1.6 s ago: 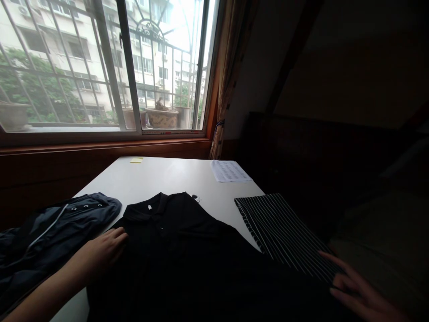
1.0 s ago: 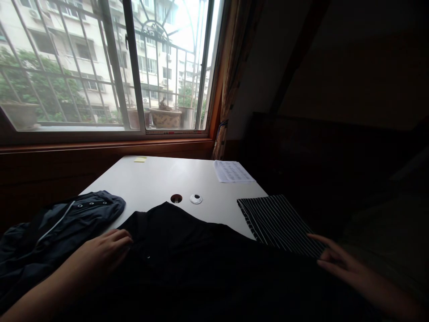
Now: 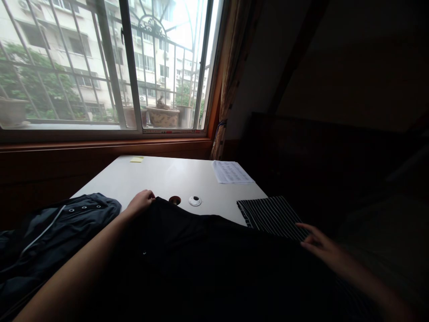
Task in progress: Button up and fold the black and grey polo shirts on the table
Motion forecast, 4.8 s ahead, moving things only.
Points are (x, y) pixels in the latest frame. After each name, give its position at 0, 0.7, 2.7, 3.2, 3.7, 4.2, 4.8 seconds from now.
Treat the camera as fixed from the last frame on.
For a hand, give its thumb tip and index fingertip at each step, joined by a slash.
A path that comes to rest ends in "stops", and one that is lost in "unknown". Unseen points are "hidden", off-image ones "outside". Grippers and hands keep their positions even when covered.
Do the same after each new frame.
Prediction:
black polo shirt: (214, 267) (196, 245) (193, 256) (198, 260) (205, 266) (202, 261) (199, 256)
left hand: (154, 199)/(154, 199) (138, 189)/(136, 190) unknown
right hand: (301, 240)/(297, 226) (254, 197)/(253, 192) (283, 279)/(280, 246) (309, 286)/(293, 252) (288, 236)/(285, 233) (256, 206)/(258, 206) (259, 197)/(260, 192)

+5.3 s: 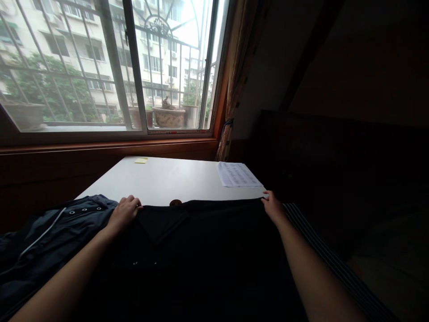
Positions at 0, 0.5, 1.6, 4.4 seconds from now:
black polo shirt: (201, 259) (201, 263) (203, 279) (198, 285)
left hand: (142, 206)/(141, 208) (146, 207)/(148, 202) (174, 282)/(188, 260) (109, 253)/(109, 246)
right hand: (263, 199)/(262, 193) (271, 211)/(273, 208) (298, 266)/(294, 242) (338, 245)/(324, 237)

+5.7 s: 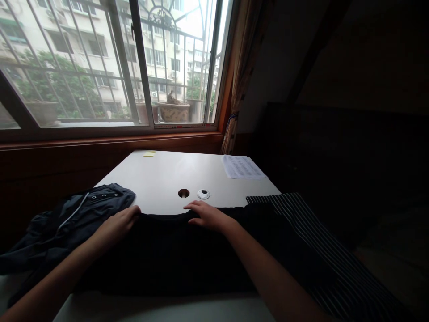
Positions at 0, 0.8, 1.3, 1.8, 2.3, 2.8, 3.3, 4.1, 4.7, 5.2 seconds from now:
black polo shirt: (194, 252) (195, 249) (197, 251) (189, 264) stops
left hand: (138, 217)/(140, 216) (140, 217)/(142, 214) (135, 222)/(139, 222) (113, 232)/(124, 225) (184, 220)/(183, 220) (180, 216)/(178, 218) (182, 218)/(184, 215) (180, 290)/(193, 261) (191, 231)/(194, 215) (186, 224)/(189, 214)
right hand: (190, 224)/(182, 210) (200, 216)/(200, 205) (241, 220)/(241, 219) (258, 221)/(256, 219) (266, 215)/(261, 206) (254, 204)/(252, 195) (260, 216)/(262, 210) (273, 229)/(276, 233) (256, 203)/(252, 198) (256, 204)/(253, 201)

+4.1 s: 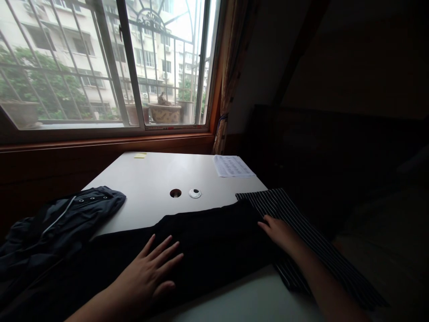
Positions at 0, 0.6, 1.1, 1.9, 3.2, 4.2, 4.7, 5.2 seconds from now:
black polo shirt: (178, 259) (180, 260) (180, 260) (179, 259) (170, 263) (165, 263) (167, 263) (165, 268)
left hand: (171, 285)/(184, 257) (183, 229)/(186, 214) (178, 222)/(181, 213) (172, 213)/(174, 213) (118, 240)/(127, 224) unknown
right hand: (260, 223)/(263, 226) (245, 199)/(241, 195) (245, 200)/(242, 197) (245, 199)/(246, 197) (206, 230)/(204, 216) (172, 219)/(165, 209) (173, 217)/(169, 210) (173, 221)/(169, 215)

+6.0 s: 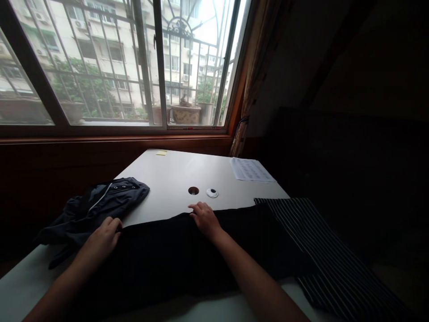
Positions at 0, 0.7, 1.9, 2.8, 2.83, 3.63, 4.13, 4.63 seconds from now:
black polo shirt: (184, 259) (179, 257) (183, 257) (176, 259) (174, 259) (164, 264) (199, 251) (210, 252)
left hand: (119, 230)/(121, 230) (163, 265)/(170, 241) (193, 320)/(210, 286) unknown
right hand: (193, 215)/(188, 208) (210, 230)/(206, 214) (267, 239)/(262, 226) (253, 220)/(253, 219) (244, 217)/(244, 216) (216, 255)/(212, 230) (255, 225)/(247, 216) (230, 283)/(230, 280)

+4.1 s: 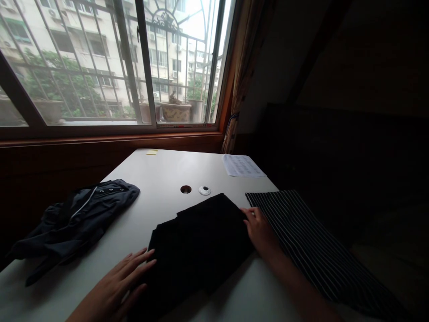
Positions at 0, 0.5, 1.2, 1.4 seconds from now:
black polo shirt: (192, 250) (204, 250) stops
left hand: (142, 287)/(157, 261) (191, 210)/(189, 209) (197, 213)/(193, 213) (196, 211)/(192, 212)
right hand: (247, 220)/(239, 211) (224, 278)/(224, 276) (238, 271)/(228, 267) (240, 266)/(232, 262)

